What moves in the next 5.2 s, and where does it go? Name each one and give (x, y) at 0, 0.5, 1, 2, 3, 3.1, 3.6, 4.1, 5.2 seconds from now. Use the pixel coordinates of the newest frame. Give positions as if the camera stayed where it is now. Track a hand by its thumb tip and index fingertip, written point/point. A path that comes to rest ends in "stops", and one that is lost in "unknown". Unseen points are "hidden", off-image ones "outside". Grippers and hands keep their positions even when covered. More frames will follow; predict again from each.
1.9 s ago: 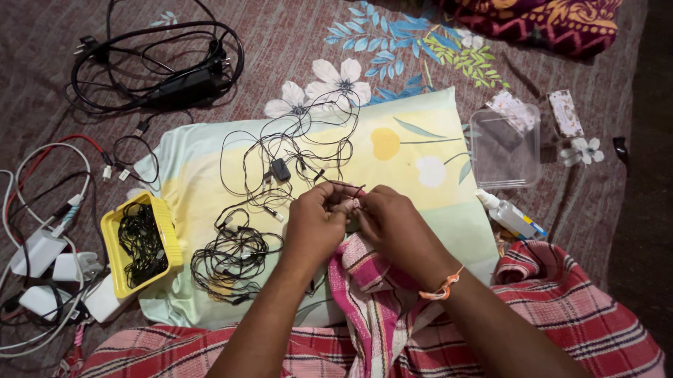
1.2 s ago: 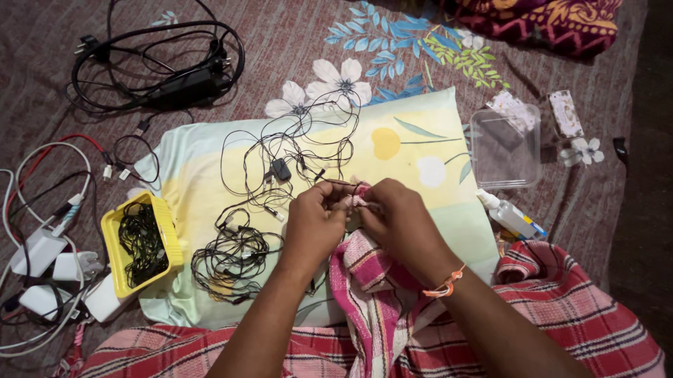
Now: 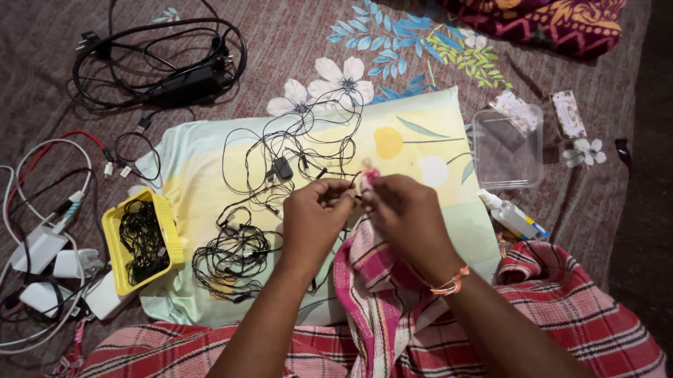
right hand: (368, 201)/(371, 187) (361, 204)/(366, 195) (373, 201)/(374, 193) (370, 204)/(368, 192) (375, 192)/(381, 187) (372, 189)/(381, 178) (379, 197)/(379, 185) (385, 173)/(378, 167) (356, 211)/(348, 210)

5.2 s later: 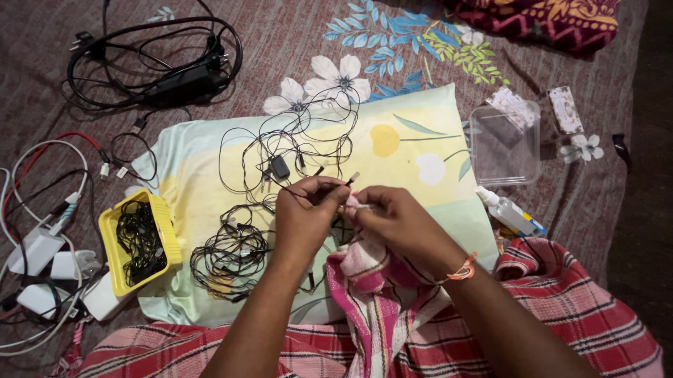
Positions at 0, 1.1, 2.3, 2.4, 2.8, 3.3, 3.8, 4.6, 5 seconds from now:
left hand: (344, 190)/(346, 185) (352, 198)/(353, 197) (354, 196)/(350, 194) (348, 191)/(345, 188) (351, 196)/(348, 194) (349, 196)/(346, 196) (351, 197)/(350, 200) (346, 193)/(346, 196) (345, 194)/(345, 195)
right hand: (353, 213)/(345, 212) (357, 207)/(351, 210) (356, 212)/(351, 211) (349, 222)/(349, 223) (352, 224)/(348, 222) (350, 226)/(345, 224) (355, 215)/(350, 211) (353, 215)/(347, 211) (350, 225)/(348, 220)

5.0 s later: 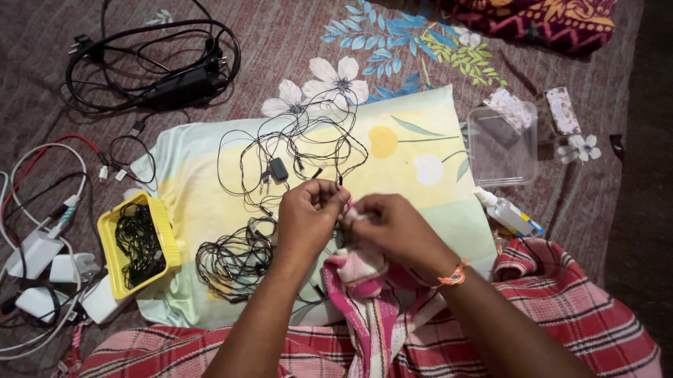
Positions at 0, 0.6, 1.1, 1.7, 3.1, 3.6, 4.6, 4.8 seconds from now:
pink and white striped cloth: (366, 287) (383, 261) (417, 238) (400, 258) (375, 290) stops
black string-light wire with control box: (299, 166) (298, 164) (310, 153) (309, 147) (320, 154) stops
left hand: (345, 194)/(345, 195) (355, 206)/(353, 193) (278, 193)/(288, 174) (327, 189)/(331, 159) (346, 188)/(344, 191) (353, 198)/(351, 200) (347, 193)/(346, 190) (347, 190)/(344, 188)
right hand: (351, 225)/(348, 220) (391, 171)/(385, 178) (467, 130)/(460, 136) (414, 154)/(410, 160) (353, 227)/(352, 229) (352, 229)/(349, 226) (350, 221)/(350, 224) (349, 232)/(352, 236)

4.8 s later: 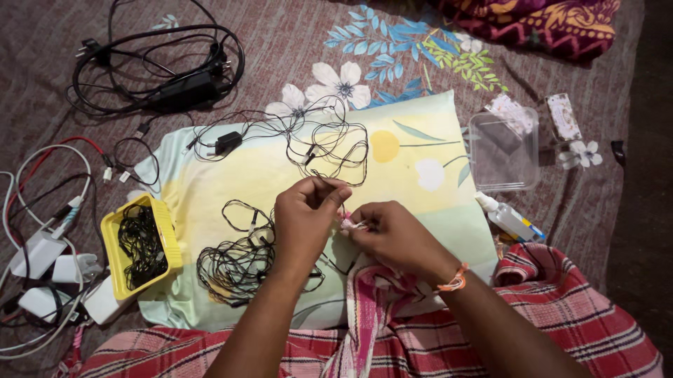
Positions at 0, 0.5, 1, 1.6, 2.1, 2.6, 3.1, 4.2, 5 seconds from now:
pink and white striped cloth: (373, 293) (372, 294) (373, 294) (372, 293) (373, 293) (372, 293) (373, 293) (373, 288) (378, 277)
right hand: (349, 232)/(352, 237) (350, 230)/(352, 233) (353, 224)/(352, 222) (345, 229)/(349, 236) (350, 223)/(347, 223) (342, 232)/(345, 237) (349, 233)/(351, 236) (357, 218)/(356, 218) (372, 188)/(368, 194)

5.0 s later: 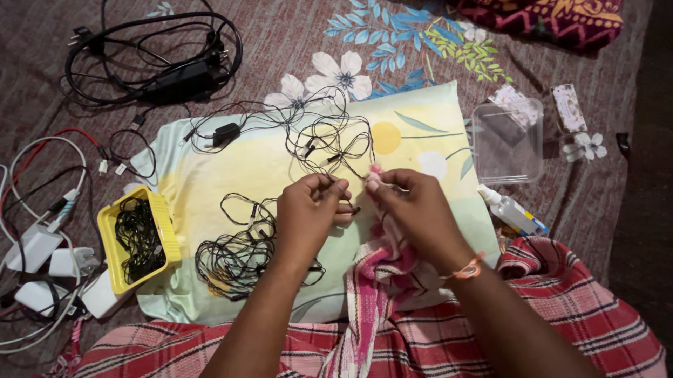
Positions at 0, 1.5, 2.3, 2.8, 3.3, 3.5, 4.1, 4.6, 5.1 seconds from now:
left hand: (344, 182)/(345, 190) (358, 195)/(352, 179) (356, 193)/(354, 183) (355, 194)/(354, 193) (350, 194)/(351, 189) (351, 192)/(349, 188) (349, 191)/(348, 186) (348, 190)/(346, 184) (342, 180)/(341, 174)
right hand: (372, 183)/(368, 190) (368, 200)/(374, 190) (364, 202)/(367, 196) (360, 204)/(366, 198) (358, 202)/(356, 196) (357, 206)/(351, 201) (352, 214)/(347, 214) (356, 205)/(348, 203) (359, 206)/(355, 208)

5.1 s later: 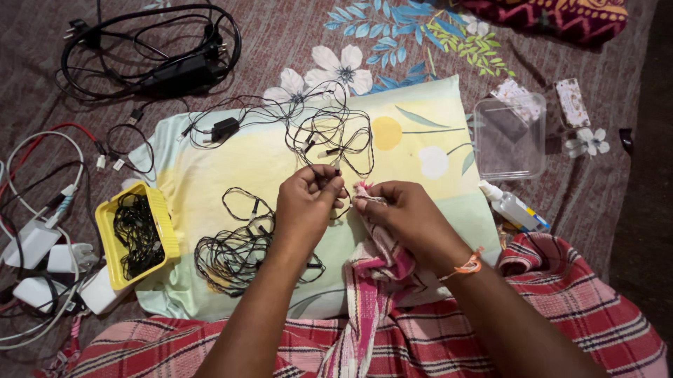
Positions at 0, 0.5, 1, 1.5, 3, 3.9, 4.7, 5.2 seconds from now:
pink and white striped cloth: (377, 273) (376, 275) (382, 261) (404, 267) (384, 264) (375, 272) stops
black string-light wire with control box: (324, 143) (323, 143) (321, 144) (322, 143) (313, 123) stops
left hand: (341, 177)/(340, 171) (340, 178)/(340, 172) (367, 201)/(367, 201) (377, 268)/(372, 289) (338, 178)/(338, 178) (354, 190)/(352, 186) stops
right hand: (358, 203)/(354, 205) (351, 208)/(348, 209) (381, 175)/(381, 181) (399, 188)/(411, 189) (372, 177)/(362, 183) (358, 207)/(357, 209) (358, 204)/(354, 208) (353, 207)/(348, 206)

